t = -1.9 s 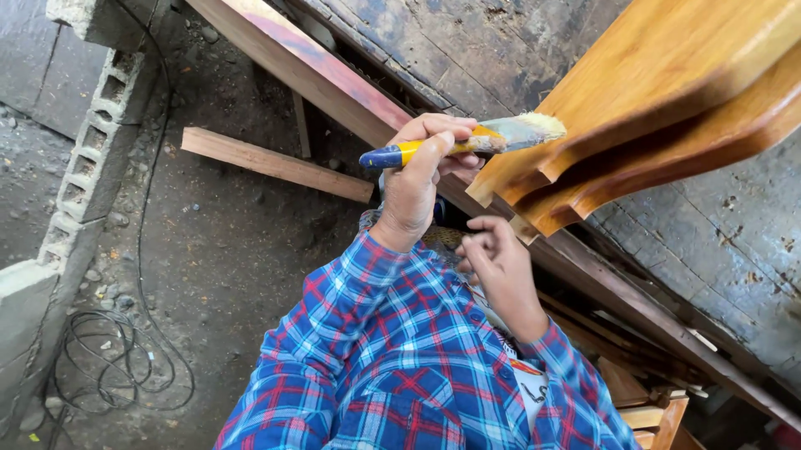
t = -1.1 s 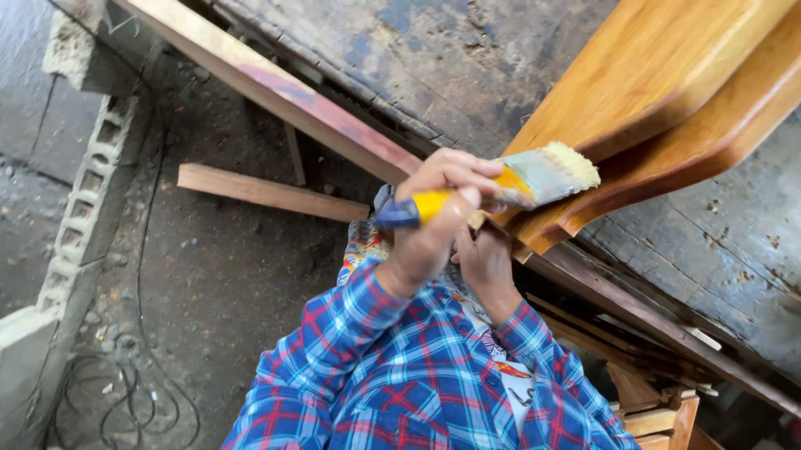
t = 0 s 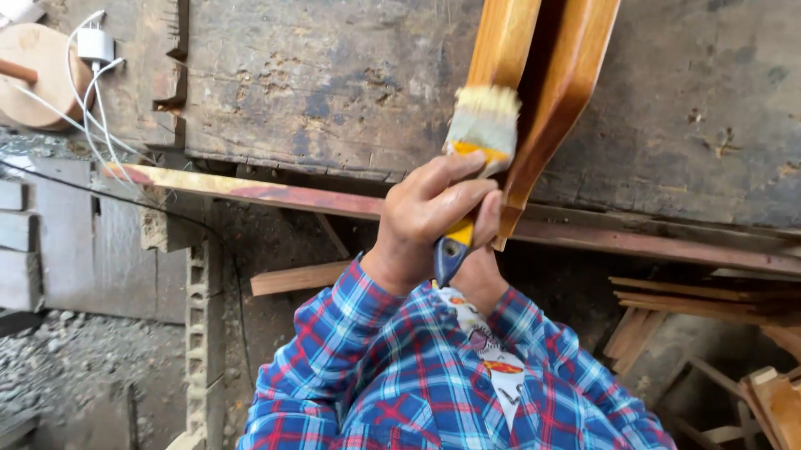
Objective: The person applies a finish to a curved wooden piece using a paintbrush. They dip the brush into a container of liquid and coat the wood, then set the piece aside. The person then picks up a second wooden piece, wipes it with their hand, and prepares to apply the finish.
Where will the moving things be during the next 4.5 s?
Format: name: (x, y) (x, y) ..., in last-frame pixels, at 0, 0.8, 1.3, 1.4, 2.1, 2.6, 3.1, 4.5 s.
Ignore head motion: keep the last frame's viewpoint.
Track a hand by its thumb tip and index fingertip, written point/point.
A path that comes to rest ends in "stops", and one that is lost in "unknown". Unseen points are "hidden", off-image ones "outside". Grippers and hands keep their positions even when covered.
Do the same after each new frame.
paintbrush with yellow and blue handle: (473, 169) (537, 266) (570, 253) (564, 271) (598, 240) (703, 75) outside outside
left hand: (491, 192)/(493, 195) (548, 280)/(548, 280) (584, 268)/(582, 274) (583, 283)/(577, 289) (616, 252)/(611, 260) (720, 75)/(700, 101) outside outside
right hand: (460, 237)/(464, 242) (501, 268)/(514, 280) (505, 255)/(513, 267) (505, 259)/(515, 267) (498, 261)/(508, 264) (499, 265)/(516, 268) (496, 261)/(507, 270) (500, 260)/(500, 262)

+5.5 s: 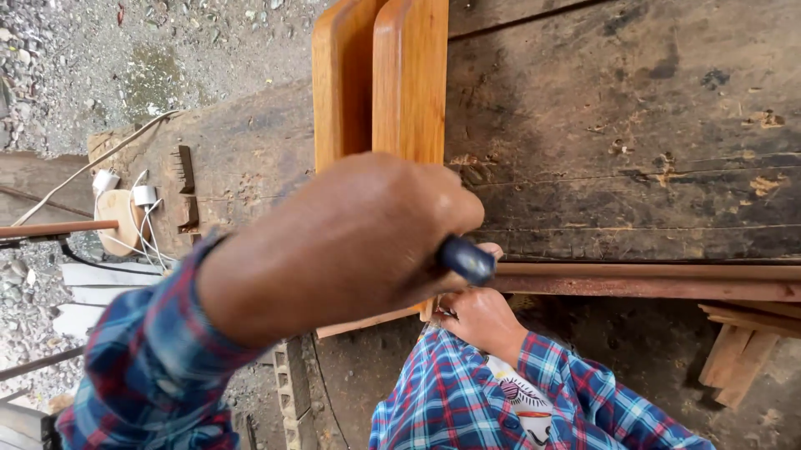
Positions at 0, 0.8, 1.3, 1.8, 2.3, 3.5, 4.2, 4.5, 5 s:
paintbrush with yellow and blue handle: (461, 257) (349, 299) (390, 344) (396, 360) (400, 375) outside outside (314, 5) (267, 177)
left hand: (493, 249)/(436, 246) (403, 269)/(374, 301) (403, 366)/(407, 360) (410, 377)/(410, 371) (411, 395)/(413, 389) outside outside outside/(306, 31) (285, 163)/(281, 186)
right hand: (432, 316)/(442, 311) (439, 319)/(454, 321) (459, 318)/(465, 316) (467, 327)/(476, 324) (475, 328)/(484, 329) (511, 316)/(507, 317) (506, 308)/(502, 308) (504, 310)/(500, 307) (487, 315)/(485, 313)

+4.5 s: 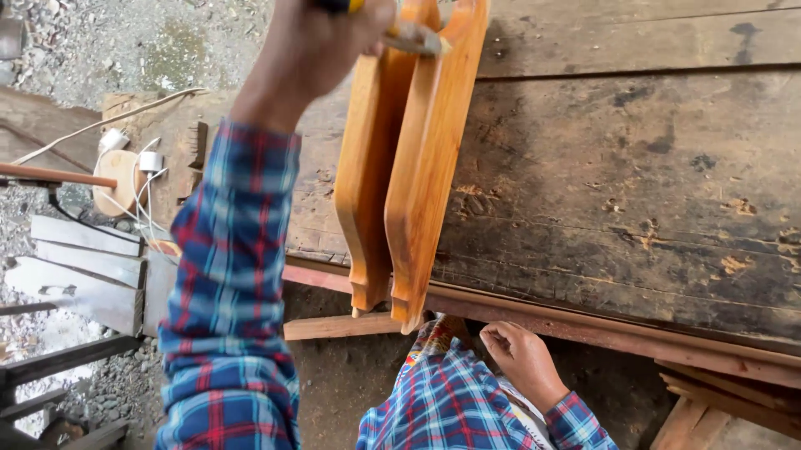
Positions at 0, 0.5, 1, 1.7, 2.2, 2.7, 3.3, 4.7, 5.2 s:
paintbrush with yellow and blue handle: (382, 25) (316, 163) (318, 319) (375, 372) (399, 420) outside (272, 439) (275, 326) (331, 320)
unvarnished curved wooden panel: hidden hidden (171, 303) (171, 303) (171, 303) (171, 303) (171, 303) (222, 232) (297, 184)
left hand: (378, 20)/(369, 45) (334, 154)/(326, 173) (318, 329)/(320, 332) (380, 409)/(381, 399) (402, 448)/(405, 440) outside (267, 417)/(284, 424) (291, 295)/(271, 283) (220, 362)/(235, 349)
right hand: (483, 337)/(479, 334) (466, 339)/(464, 338) (442, 343)/(443, 345) (433, 353)/(439, 348) (463, 371)/(473, 367) (464, 377)/(473, 381) (328, 314)/(300, 295) unknown

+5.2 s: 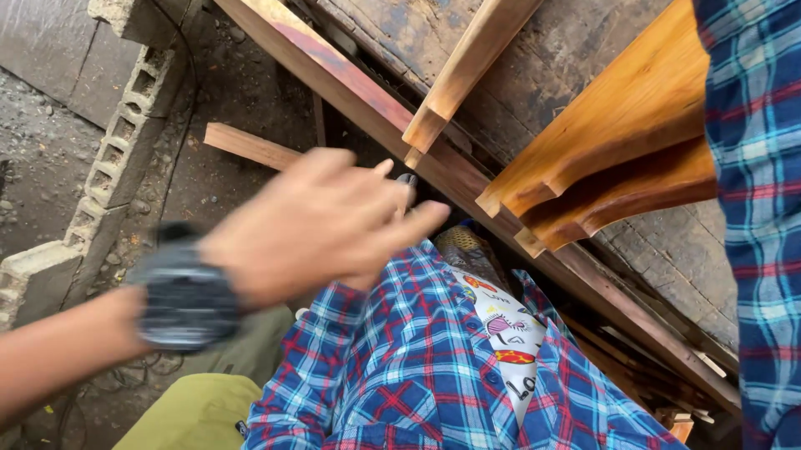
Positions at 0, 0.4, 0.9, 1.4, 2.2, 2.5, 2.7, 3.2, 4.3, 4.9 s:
paintbrush with yellow and blue handle: (389, 186) (388, 188) (380, 196) (363, 231) (452, 332) (502, 372) (515, 378) (521, 353) (531, 329) (545, 307)
unvarnished curved wooden panel: outside outside outside (552, 11) outside outside outside outside outside outside
left hand: (371, 218)/(408, 212) (303, 258)/(304, 241) (427, 177)/(411, 137) (414, 214)/(391, 184) (498, 339)/(507, 308) (537, 368)/(563, 348) (551, 375)/(577, 354) (560, 352)/(583, 328) (574, 329)/(582, 304) (576, 297)/(583, 268)

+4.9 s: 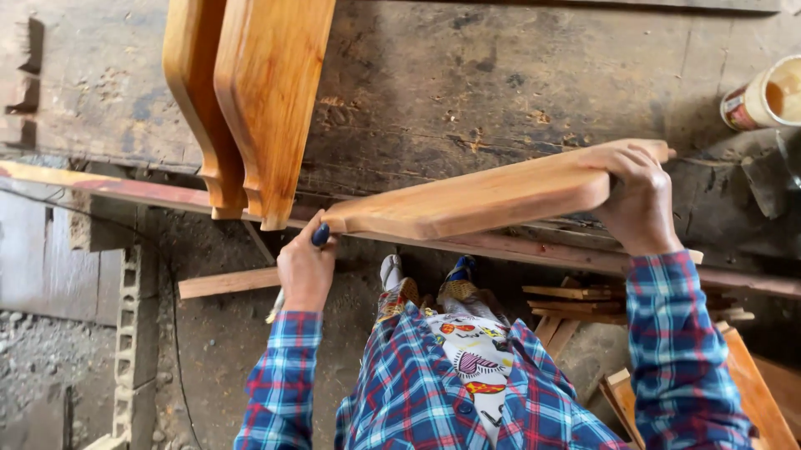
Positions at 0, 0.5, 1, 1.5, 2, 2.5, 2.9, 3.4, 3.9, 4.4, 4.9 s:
paintbrush with yellow and blue handle: (304, 260) (343, 185) (344, 148) (375, 251) (379, 242) (395, 228) (397, 235) (352, 262) (326, 287) (328, 272) (345, 265)
unvarnished curved wooden panel: (501, 200) (505, 176) (517, 142) (512, 202) (503, 200) (506, 188) (495, 190) stops
left hand: (331, 239)/(322, 214) (351, 186)/(345, 165) (359, 147)/(345, 123) (402, 231)/(394, 255) (398, 225)/(394, 244) (422, 222)/(409, 241) (417, 234)/(394, 248) (377, 251)/(376, 264) (345, 279)/(346, 291) (345, 269)/(351, 278) (366, 269)/(367, 267)
right hand: (589, 179)/(581, 166) (592, 179)/(610, 161) (552, 177)/(594, 122) (525, 263)/(520, 254) (506, 268)/(504, 256) (500, 263)/(513, 238) (540, 180)/(586, 152) (590, 190)/(644, 170) (331, 173)/(344, 129) (522, 160)/(565, 130) (382, 246)/(380, 199)

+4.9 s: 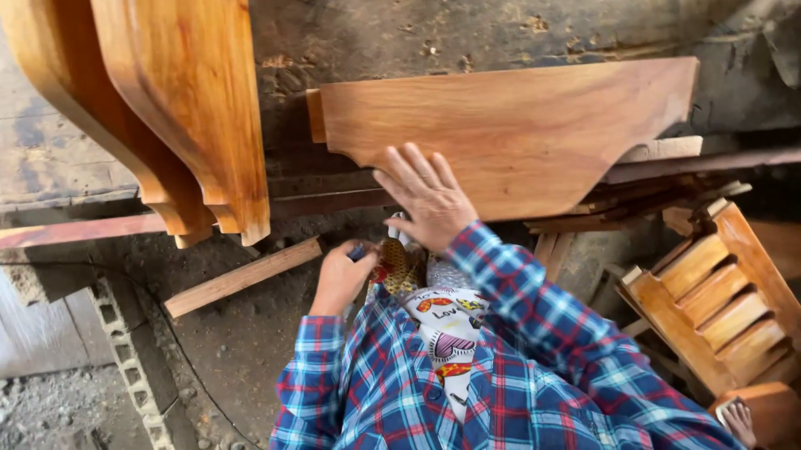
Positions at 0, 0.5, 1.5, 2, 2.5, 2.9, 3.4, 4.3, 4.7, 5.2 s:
paintbrush with yellow and blue handle: (355, 256) (372, 252) (414, 245) (424, 209) (421, 200) (419, 210) (341, 242) (336, 226) (344, 244) (343, 251)
unvarnished curved wooden panel: (507, 135) (507, 135) (488, 162) (475, 139) (482, 133) stops
left hand: (381, 255)/(379, 251) (397, 251)/(392, 257) (434, 236)/(414, 214) (448, 185)/(439, 217) (442, 178)/(436, 207) (443, 180)/(437, 213) (356, 232)/(359, 221) (350, 221)/(350, 227) (356, 226)/(355, 233) (354, 238)/(352, 216)
right hand: (391, 225)/(375, 174) (514, 204)/(502, 170) (538, 148)/(521, 103) (497, 70)/(494, 47) (454, 171)/(450, 120) (598, 119)/(639, 74) (330, 196)/(313, 147) (359, 202)/(345, 165) (601, 155)/(655, 125) (352, 144)/(354, 90)

